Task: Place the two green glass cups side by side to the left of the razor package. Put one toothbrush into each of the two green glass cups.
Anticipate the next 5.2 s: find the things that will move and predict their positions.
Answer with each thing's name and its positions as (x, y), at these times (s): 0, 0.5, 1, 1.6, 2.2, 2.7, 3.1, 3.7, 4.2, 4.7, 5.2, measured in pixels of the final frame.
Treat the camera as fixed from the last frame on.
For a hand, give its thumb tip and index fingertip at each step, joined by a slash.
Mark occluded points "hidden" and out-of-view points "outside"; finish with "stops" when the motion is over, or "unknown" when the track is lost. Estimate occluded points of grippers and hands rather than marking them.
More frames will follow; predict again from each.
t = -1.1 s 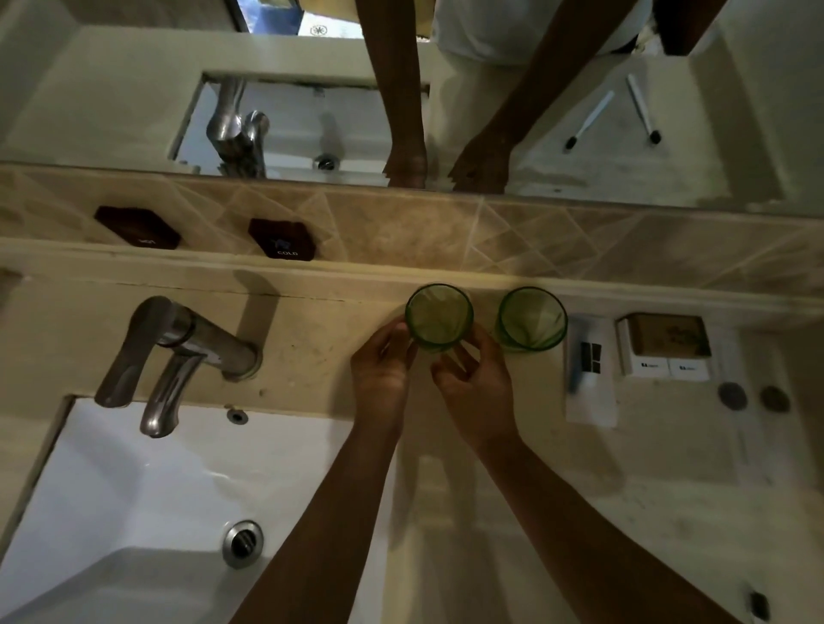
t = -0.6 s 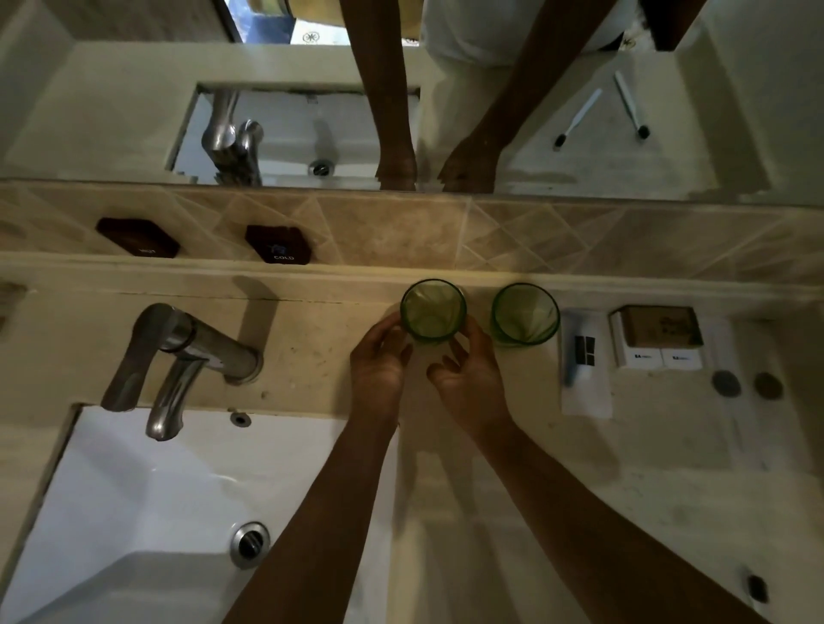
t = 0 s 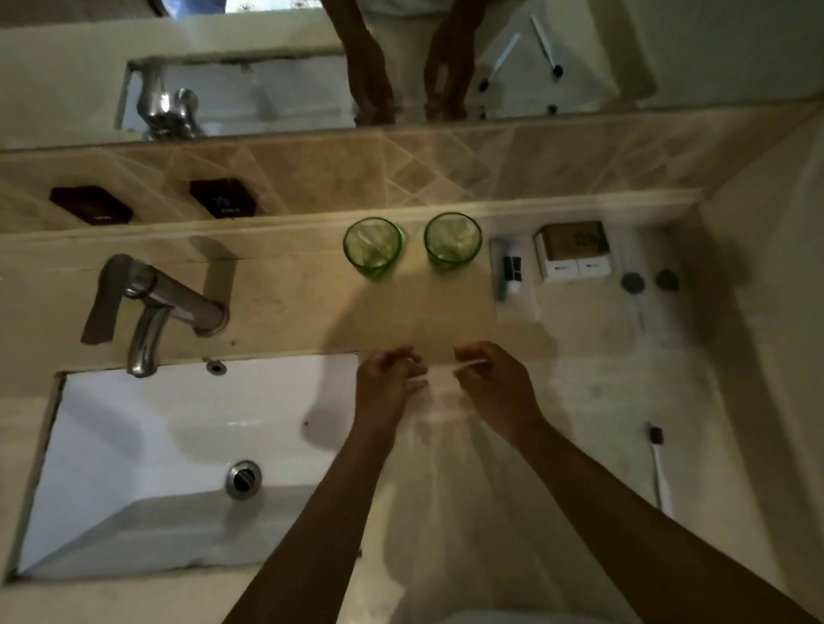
white toothbrush with black bristles: (662, 482) (662, 482) (657, 498) (657, 503) (640, 511) (552, 513) (574, 519) (519, 333) (483, 202) (471, 226) (470, 222)
left hand: (410, 366)/(418, 356) (576, 479)/(580, 471) (620, 501)/(622, 514) (669, 514)/(646, 490) (647, 548)/(645, 530) (565, 562)/(566, 543) (582, 555)/(583, 543) (503, 359)/(522, 348) (462, 216)/(469, 207) (453, 277)/(436, 265) (442, 279)/(432, 265)
right hand: (468, 378)/(463, 356) (678, 520)/(676, 503) (677, 507)/(682, 498) (678, 513)/(675, 500) (651, 507)/(639, 503) (567, 525)/(551, 502) (579, 521)/(571, 513) (529, 316)/(527, 318) (503, 188)/(503, 196) (478, 220)/(479, 226) (475, 215)/(477, 223)

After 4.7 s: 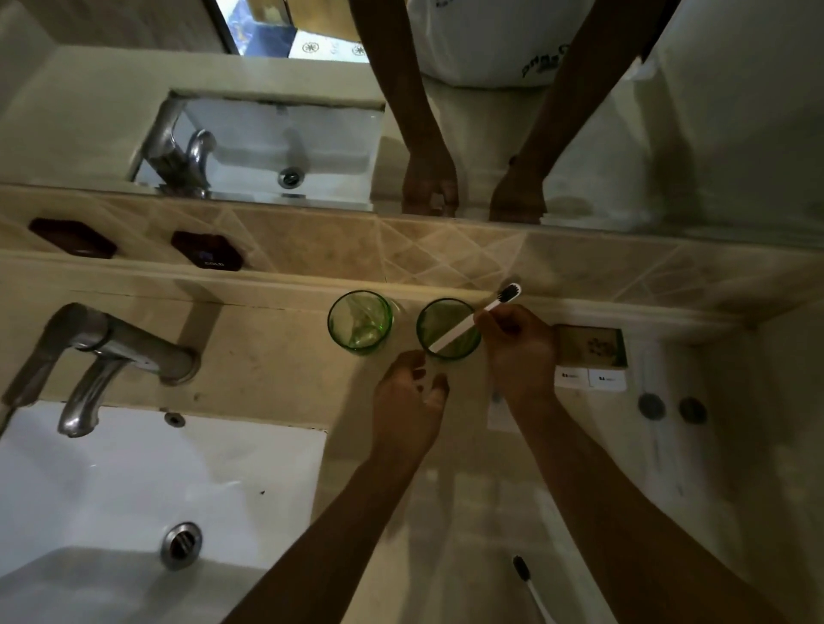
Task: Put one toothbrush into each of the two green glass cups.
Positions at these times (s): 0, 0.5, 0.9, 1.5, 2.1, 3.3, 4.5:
white toothbrush with black bristles: (539, 603) (539, 603) (539, 603) (539, 603) outside (434, 304) (398, 311)
left hand: (443, 373)/(427, 354) (432, 371)/(423, 353) (427, 384)/(421, 359) (470, 514)/(475, 506) outside (324, 342)/(324, 326) (332, 342)/(329, 314)
right hand: (480, 315)/(481, 322) (479, 307)/(481, 314) (472, 308)/(476, 313) (563, 537)/(561, 529) outside (418, 304)/(420, 307) (389, 307)/(380, 322)

